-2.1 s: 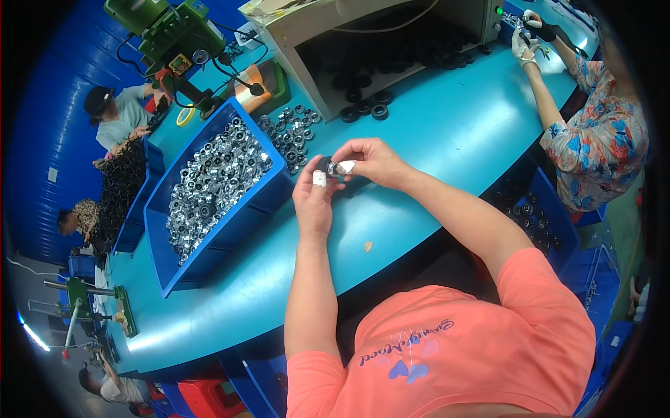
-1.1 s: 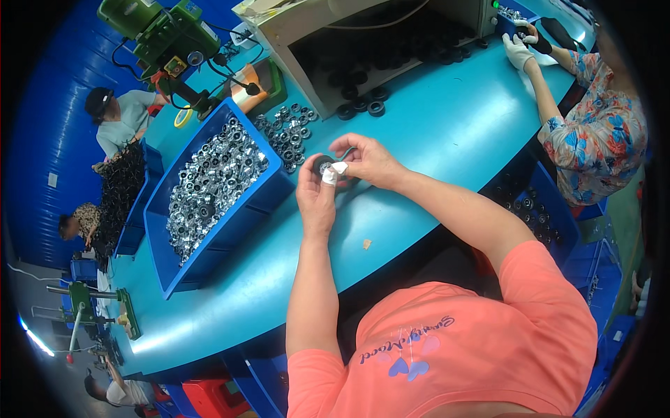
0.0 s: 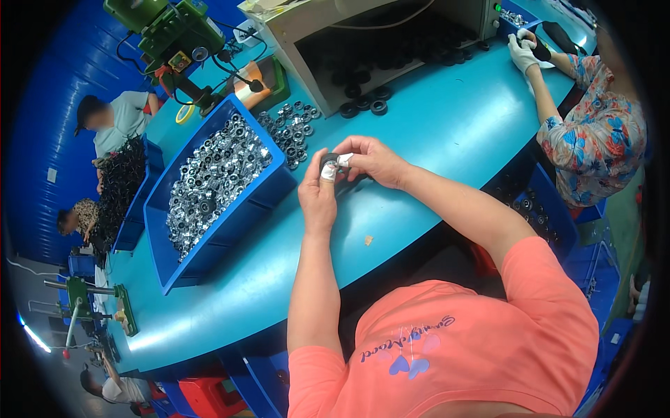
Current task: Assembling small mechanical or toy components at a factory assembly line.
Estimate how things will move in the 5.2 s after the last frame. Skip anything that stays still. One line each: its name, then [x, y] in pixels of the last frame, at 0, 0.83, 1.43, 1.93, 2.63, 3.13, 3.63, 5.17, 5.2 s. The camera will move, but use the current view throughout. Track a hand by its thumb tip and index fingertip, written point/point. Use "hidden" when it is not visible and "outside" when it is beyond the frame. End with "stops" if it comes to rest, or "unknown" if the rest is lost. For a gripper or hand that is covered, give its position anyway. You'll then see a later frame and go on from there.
black rubber toy tire: [379, 107] [379, 107] [379, 107] [379, 107] [379, 107] [379, 107] [379, 107] [348, 166] [345, 166]
left hand: [332, 165]/[331, 151] [329, 165]/[325, 152] [335, 170]/[324, 149] [342, 173]/[329, 148] [333, 169]/[329, 156] [346, 171]/[329, 152] [342, 176]/[328, 161] [353, 167]/[345, 149] [351, 170]/[340, 150]
right hand: [341, 162]/[335, 157] [338, 166]/[330, 159] [340, 162]/[331, 156] [341, 164]/[335, 157] [340, 166]/[330, 156] [337, 160]/[328, 160] [338, 172]/[329, 167] [357, 169]/[338, 158] [356, 169]/[337, 157]

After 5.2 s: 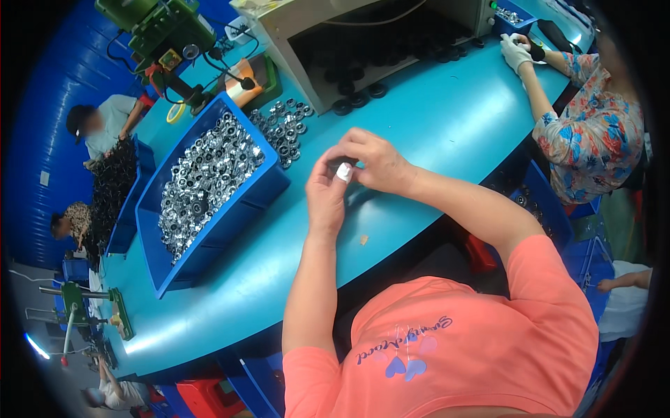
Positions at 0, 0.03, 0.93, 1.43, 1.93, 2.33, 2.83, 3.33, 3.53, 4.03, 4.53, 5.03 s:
black rubber toy tire: [341, 164] [338, 165] [323, 168] [319, 167] [323, 169] [322, 169] [315, 179] [311, 167] [315, 161] [309, 163] [304, 167] [329, 167]
chrome toy wheel hub: hidden hidden hidden hidden hidden [310, 144] [480, 206] [610, 284] [615, 267] [595, 250] [574, 235] [363, 170]
left hand: [347, 165]/[338, 147] [344, 168]/[333, 149] [332, 178]/[318, 156] [299, 168]/[323, 155] [303, 168]/[328, 157] [301, 169]/[325, 157] [302, 175]/[322, 163] [318, 160]/[334, 152] [320, 154]/[335, 146] [341, 142]/[352, 135] [320, 148]/[334, 137] [310, 169]/[328, 151]
right hand: [351, 167]/[331, 157] [350, 167]/[330, 155] [310, 157]/[299, 148] [317, 153]/[307, 142] [314, 156]/[307, 145] [312, 153]/[302, 138] [446, 205]/[441, 186] [605, 279]/[617, 274] [606, 267]/[618, 261] [584, 297]/[587, 297] [566, 240]/[573, 230] [366, 186]/[359, 164]

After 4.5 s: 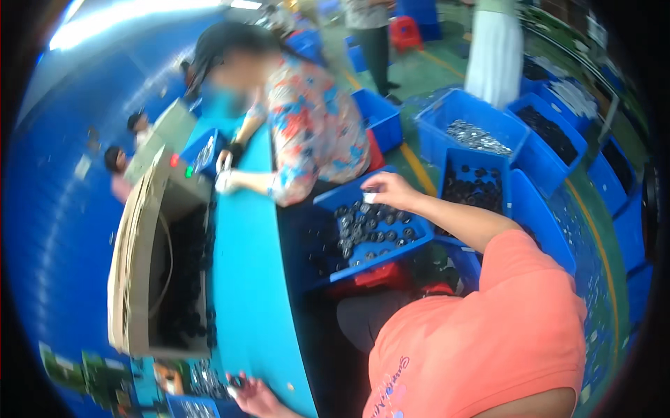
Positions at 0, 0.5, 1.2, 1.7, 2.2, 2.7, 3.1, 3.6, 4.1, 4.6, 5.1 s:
black rubber toy tire: [237, 382] [239, 373] [233, 371] [236, 367] [238, 365] [242, 374] [240, 377] [241, 376] [241, 371] [245, 373] [249, 368]
chrome toy wheel hub: [371, 190] [235, 363] [232, 365] [235, 365] [238, 363] hidden hidden hidden hidden hidden hidden
left hand: [225, 369]/[225, 356] [232, 383]/[229, 366] [233, 379]/[224, 369] [237, 373]/[231, 363] [238, 370]/[233, 361] [237, 366]/[234, 359] [237, 363]/[233, 358] [236, 363]/[232, 359] [241, 370]/[236, 365] [244, 373]/[238, 368] [246, 365]/[235, 361]
right hand: [371, 202]/[367, 190] [244, 367]/[231, 363] [239, 368]/[227, 362] [242, 364]/[232, 361] [243, 364]/[234, 360] [246, 371]/[237, 368] [255, 377]/[240, 370] [258, 377]/[244, 376] [250, 367]/[244, 368] [254, 368]/[247, 369] [255, 360]/[250, 363]

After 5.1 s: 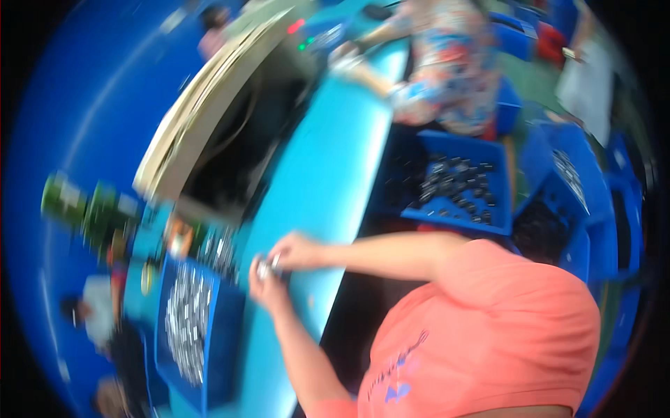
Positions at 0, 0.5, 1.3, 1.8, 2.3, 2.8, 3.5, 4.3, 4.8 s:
black rubber toy tire: [268, 268] [270, 264] [269, 265] [274, 260] [274, 262] [273, 343] hidden hidden hidden
chrome toy wheel hub: hidden [269, 264] [269, 265] [273, 260] [274, 262] [273, 343] hidden hidden hidden
black rubber toy tire: [260, 190] [260, 190] [260, 190] [260, 190] [260, 190] [260, 190] [250, 227] [251, 279] [248, 280]
left hand: [266, 263]/[257, 253] [284, 265]/[262, 253] [282, 264]/[264, 254] [286, 262]/[268, 257] [285, 266]/[270, 264] [284, 334]/[266, 329] [284, 335]/[278, 323] [235, 285]/[245, 267] [235, 288]/[245, 276]
right hand: [278, 262]/[271, 262] [278, 260]/[269, 258] [275, 253]/[267, 255] [279, 256]/[265, 253] [277, 251]/[267, 259] [272, 235]/[268, 235] [259, 234]/[247, 220] [243, 268]/[230, 264] [253, 264]/[245, 259]

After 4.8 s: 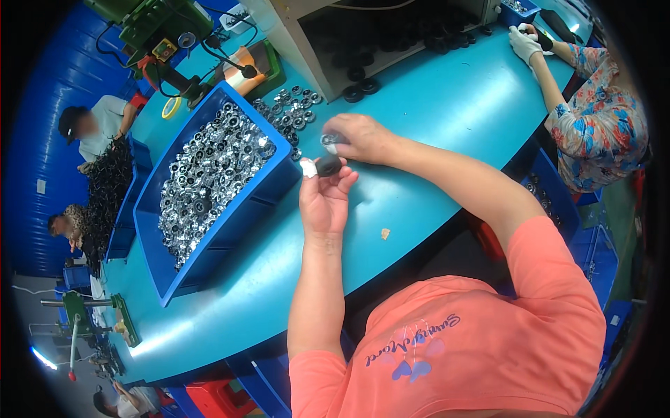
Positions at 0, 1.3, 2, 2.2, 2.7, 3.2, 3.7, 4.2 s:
black rubber toy tire: [328, 165] [328, 164] [329, 163] [329, 162] [331, 161] [329, 163] [330, 162] [341, 156]
chrome toy wheel hub: [329, 140] [351, 143] [351, 146] [349, 149] [349, 156] [355, 129] hidden hidden
left hand: [302, 166]/[326, 158] [309, 166]/[328, 163] [308, 164]/[328, 161] [306, 164]/[328, 161] [307, 163]/[328, 160] [306, 163]/[324, 152] [317, 162]/[320, 157] [328, 162]/[330, 160]
right hand: [336, 148]/[330, 136] [351, 155]/[345, 131] [352, 161]/[343, 141] [351, 164]/[340, 145] [349, 167]/[345, 150] [357, 134]/[350, 125] [347, 168]/[338, 162] [347, 172]/[344, 166]

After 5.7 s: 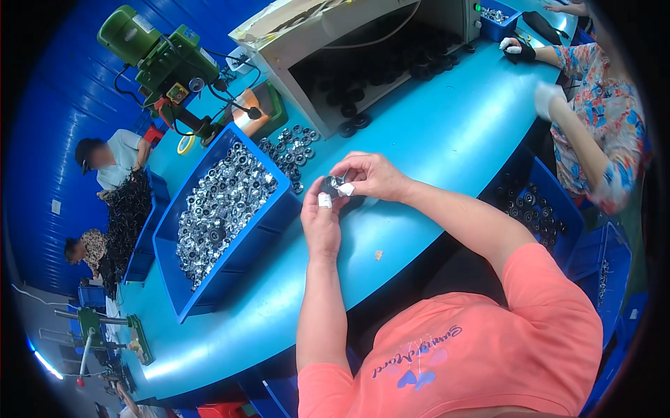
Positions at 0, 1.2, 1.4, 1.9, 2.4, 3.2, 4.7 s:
chrome toy wheel hub: [336, 183] [330, 195] [330, 193] hidden hidden hidden [336, 189]
left hand: [326, 192]/[324, 179] [330, 193]/[327, 182] [328, 190]/[325, 180] [322, 194]/[325, 183] [327, 192]/[327, 179] [342, 201]/[335, 175] [351, 195]/[334, 174]
right hand: [344, 191]/[335, 179] [345, 209]/[329, 191] [344, 211]/[328, 191] [338, 202]/[327, 190] [343, 195]/[332, 185] [344, 188]/[339, 182] [343, 181]/[334, 176]

